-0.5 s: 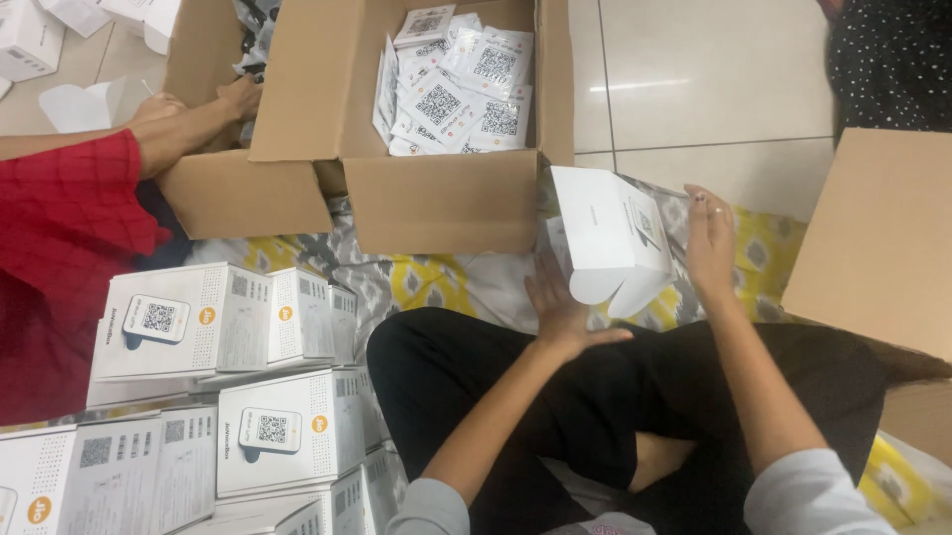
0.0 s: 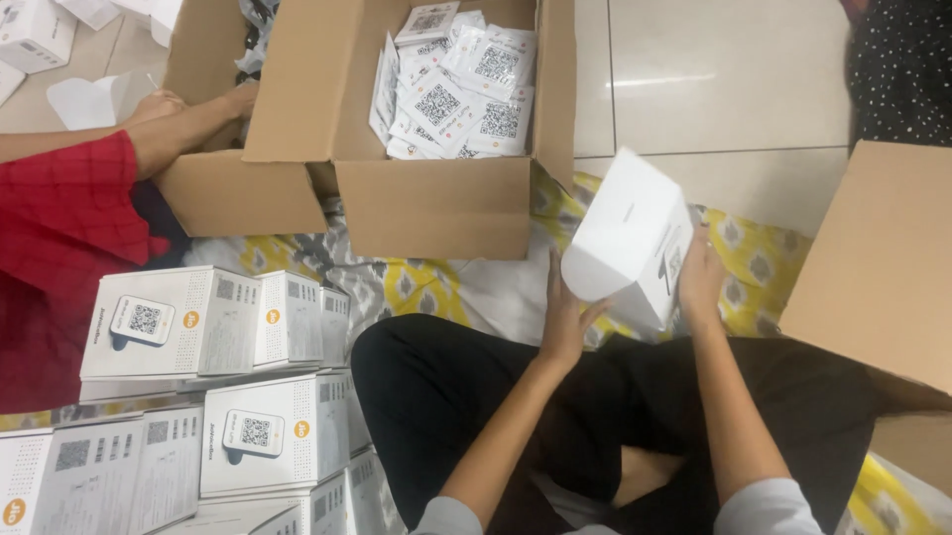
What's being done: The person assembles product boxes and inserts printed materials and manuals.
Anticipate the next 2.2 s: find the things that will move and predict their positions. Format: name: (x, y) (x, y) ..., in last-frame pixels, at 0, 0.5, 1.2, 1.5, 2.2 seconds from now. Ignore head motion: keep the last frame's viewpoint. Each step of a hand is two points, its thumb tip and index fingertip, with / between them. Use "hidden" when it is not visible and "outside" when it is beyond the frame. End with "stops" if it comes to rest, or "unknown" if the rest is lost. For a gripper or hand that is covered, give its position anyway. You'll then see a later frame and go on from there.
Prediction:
white product box with open lid: (632, 245) (657, 239) (651, 237) (652, 231) (640, 228)
left hand: (598, 286)/(564, 249) (587, 274)/(576, 247) (594, 276)/(578, 246) (596, 276)/(576, 244) (601, 250)/(580, 216)
right hand: (699, 229)/(675, 255) (696, 286)/(687, 266) (664, 282)/(667, 261) (663, 283)/(665, 265) (658, 272)/(659, 251)

